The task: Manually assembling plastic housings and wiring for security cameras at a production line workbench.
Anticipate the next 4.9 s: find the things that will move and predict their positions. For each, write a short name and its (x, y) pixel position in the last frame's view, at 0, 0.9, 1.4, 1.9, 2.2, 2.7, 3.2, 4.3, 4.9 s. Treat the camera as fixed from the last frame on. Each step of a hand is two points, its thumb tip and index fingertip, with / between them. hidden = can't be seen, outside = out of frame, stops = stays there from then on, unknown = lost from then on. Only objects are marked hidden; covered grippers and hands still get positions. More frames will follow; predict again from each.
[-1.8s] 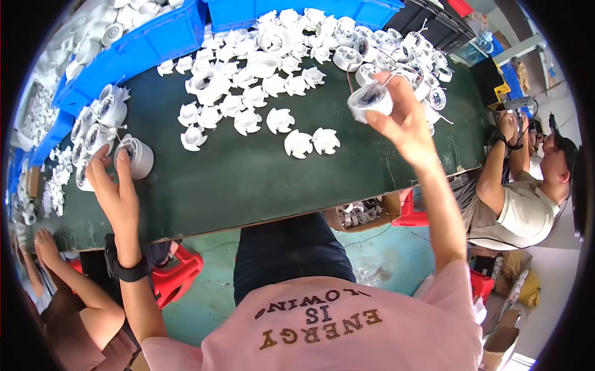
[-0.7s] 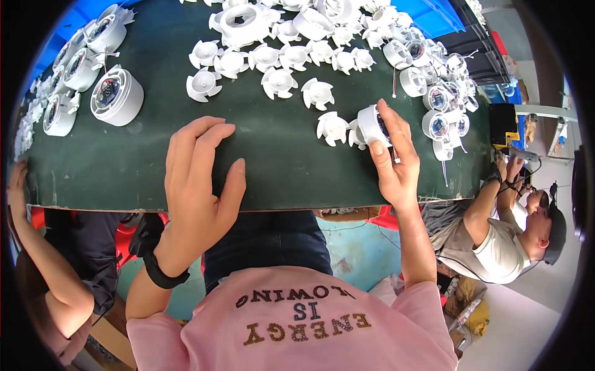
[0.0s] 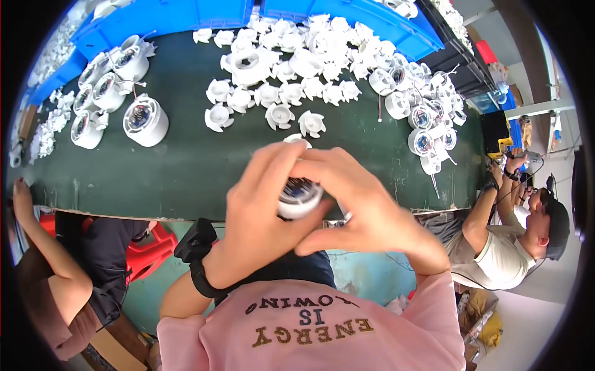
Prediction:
white motor module with wires: (299, 197) (256, 183) (275, 194) (301, 205) (299, 194) (303, 203) (315, 224) (367, 177) (366, 178)
white fan impeller: (317, 168) (254, 195) (289, 187) hidden hidden hidden hidden hidden hidden
white plastic ring shroud: (328, 44) (328, 44) (309, 105) (337, 207) (323, 200) (324, 206) (332, 227) (351, 181) (351, 183)
left hand: (315, 200)/(301, 138) (237, 160)/(286, 163) (260, 150)/(295, 165) (299, 160)/(328, 169) (303, 176)/(305, 162) (302, 183)/(306, 174) (305, 216)/(309, 190) (215, 5)/outside (212, 16)/outside
right hand: (311, 217)/(305, 165) (339, 49)/(348, 44) (319, 122)/(314, 96) (320, 226)/(365, 172) (320, 220)/(331, 169) (321, 228)/(331, 176) (311, 258)/(327, 189) (337, 203)/(363, 162) (339, 204)/(361, 161)

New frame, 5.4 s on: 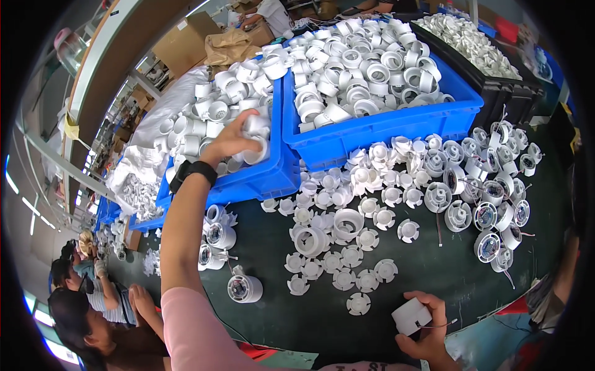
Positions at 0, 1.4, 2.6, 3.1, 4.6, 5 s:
white motor module with wires: (418, 313) (386, 350) (233, 312) (226, 311) stops
white housing with grille: hidden (357, 337) (239, 312) stops
white motor module with wires: (487, 247) (487, 247) (482, 241) (416, 207) (291, 342) (300, 341)
white fan impeller: hidden hidden hidden (411, 223) (335, 317) (352, 308)
white plastic ring shroud: (348, 224) (348, 224) (348, 224) (348, 224) (334, 222) (357, 340)
left hand: (256, 147)/(259, 115) (358, 351)/(372, 310) (223, 309)/(228, 296) (257, 331)/(245, 317) (282, 329)/(307, 318) (301, 352)/(322, 313)
right hand: (395, 339)/(419, 297) (377, 366)/(397, 328) (475, 254)/(483, 226) (416, 218)/(413, 190) (352, 221)/(348, 211) (354, 338)/(376, 317)

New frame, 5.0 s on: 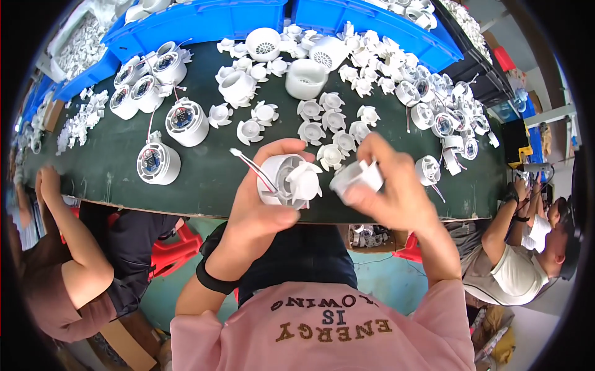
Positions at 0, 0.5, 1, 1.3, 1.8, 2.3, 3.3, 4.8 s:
white motor module with wires: (277, 180) (299, 190) (330, 177) (321, 178) (317, 193) (328, 198) (334, 218) (338, 203)
white fan impeller: (304, 181) (297, 191) (305, 188) (310, 187) (301, 191) hidden hidden hidden
white plastic ring shroud: (356, 181) (366, 196) (356, 229) (314, 291) (352, 197) (345, 201) (347, 222) hidden
left hand: (285, 191)/(301, 148) (273, 153)/(311, 168) (341, 204)/(338, 170) (336, 171)/(315, 159) (295, 159)/(313, 170) (315, 174)/(323, 175) (322, 206)/(326, 192) (335, 214)/(341, 176)
right hand: (344, 185)/(364, 164) (345, 224)/(351, 163) (338, 259)/(331, 223) (304, 324)/(291, 252) (331, 227)/(348, 167) (319, 232)/(342, 174) (321, 252)/(348, 198) (344, 213)/(338, 168)

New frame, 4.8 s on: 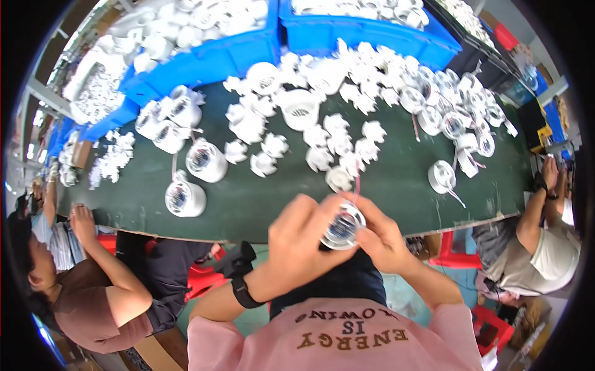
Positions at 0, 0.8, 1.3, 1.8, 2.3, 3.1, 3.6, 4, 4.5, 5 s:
white motor module with wires: (341, 226) (383, 196) (385, 223) (370, 244) (372, 233) (208, 217) (177, 196) stops
white plastic ring shroud: hidden (364, 190) (365, 225) hidden hidden hidden hidden hidden hidden hidden
white housing with grille: (263, 78) (259, 70) (338, 224) (349, 241) (352, 230) (207, 213) (188, 198) stops
white motor module with wires: (442, 176) (442, 176) (442, 176) (442, 176) (442, 176) (446, 151) (372, 122) (382, 124) (361, 141) (281, 228)
white fan impeller: hidden hidden hidden hidden hidden hidden (368, 132) (368, 132) (357, 163) (320, 188)
left hand: (346, 234)/(343, 200) (275, 91)/(262, 60) (346, 222)/(355, 203) (348, 206)/(352, 234) (346, 204)/(352, 203) (216, 211)/(210, 200) (225, 237)/(218, 229) (298, 236)/(296, 225) (333, 240)/(321, 195) (294, 237)/(283, 208)
right hand: (353, 233)/(346, 190) (378, 211)/(369, 174) (381, 257)/(382, 198) (363, 280)/(372, 218) (360, 264)/(380, 202) (441, 163)/(442, 140) (381, 128)/(373, 105) (388, 132)/(383, 108) (375, 147)/(365, 125) (335, 122)/(327, 112)

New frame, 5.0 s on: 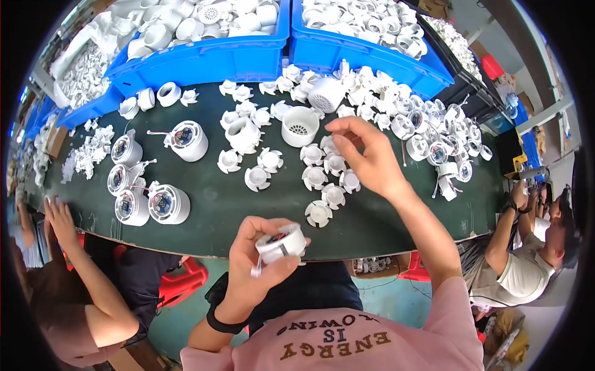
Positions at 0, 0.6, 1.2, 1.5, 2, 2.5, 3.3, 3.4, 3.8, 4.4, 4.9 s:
white housing with grille: (300, 126) (300, 126) (300, 126) (300, 126) (300, 126) (300, 126) (291, 119) (321, 156) (343, 229) (351, 251) (330, 224)
white motor module with wires: (280, 245) (249, 237) (290, 235) (289, 239) (299, 244) (309, 241) (398, 210) (410, 206) (380, 234) (367, 252) (326, 237)
white fan impeller: (318, 206) (268, 236) hidden hidden hidden hidden hidden hidden hidden hidden hidden
white plastic ring shroud: (243, 134) (275, 149) (314, 229) (315, 235) (323, 237) (329, 236) (389, 198) (402, 193) (366, 233) hidden hidden
left hand: (293, 254)/(281, 225) (225, 214)/(261, 212) (295, 232)/(288, 211) (290, 228)/(295, 216) (300, 237)/(303, 213) (315, 230)/(317, 195) (308, 141)/(287, 102) (325, 185)/(321, 135) (341, 199)/(347, 204) (345, 212)/(351, 237) (341, 239)/(316, 194)
right hand: (336, 142)/(330, 131) (283, 157)/(284, 152) (321, 200)/(304, 213) (316, 244)/(310, 222) (323, 248)/(316, 223) (323, 244)/(324, 205) (414, 208)/(393, 188) (417, 213)/(406, 184) (378, 260)/(391, 210) (362, 278)/(373, 228) (394, 242)/(411, 209)

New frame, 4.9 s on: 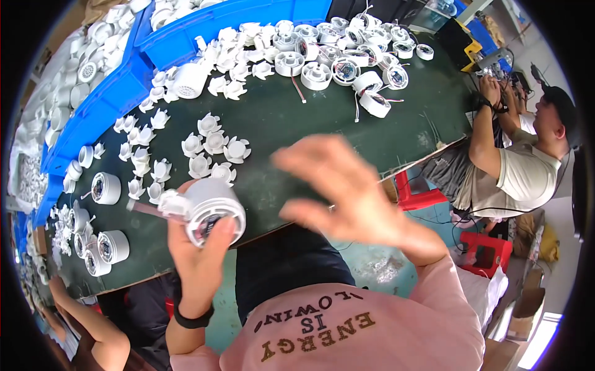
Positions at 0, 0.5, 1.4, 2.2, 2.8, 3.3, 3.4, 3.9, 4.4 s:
white housing with grille: (210, 210) (136, 259) (123, 249) stops
white motor module with wires: (215, 224) (135, 263) (114, 251) stops
white motor module with wires: (375, 104) (347, 110) (239, 74) (220, 116) (162, 250) hidden hidden hidden (192, 241)
white fan impeller: hidden hidden (238, 87) (209, 174) (197, 241) hidden hidden hidden (232, 229)
left hand: (225, 221)/(191, 185) (128, 255)/(124, 246) (200, 240)/(180, 221) (214, 235)/(181, 200) (170, 251)/(156, 224) (217, 271)/(225, 264) (170, 254)/(179, 244) (65, 264)/(64, 260) (175, 215)/(174, 212)
right hand: (300, 199)/(294, 152) (350, 117)/(344, 89) (245, 81)/(241, 60) (232, 136)/(216, 84) (225, 42)/(214, 6) (278, 3)/outside (281, 5)/outside (284, 1)/outside outside

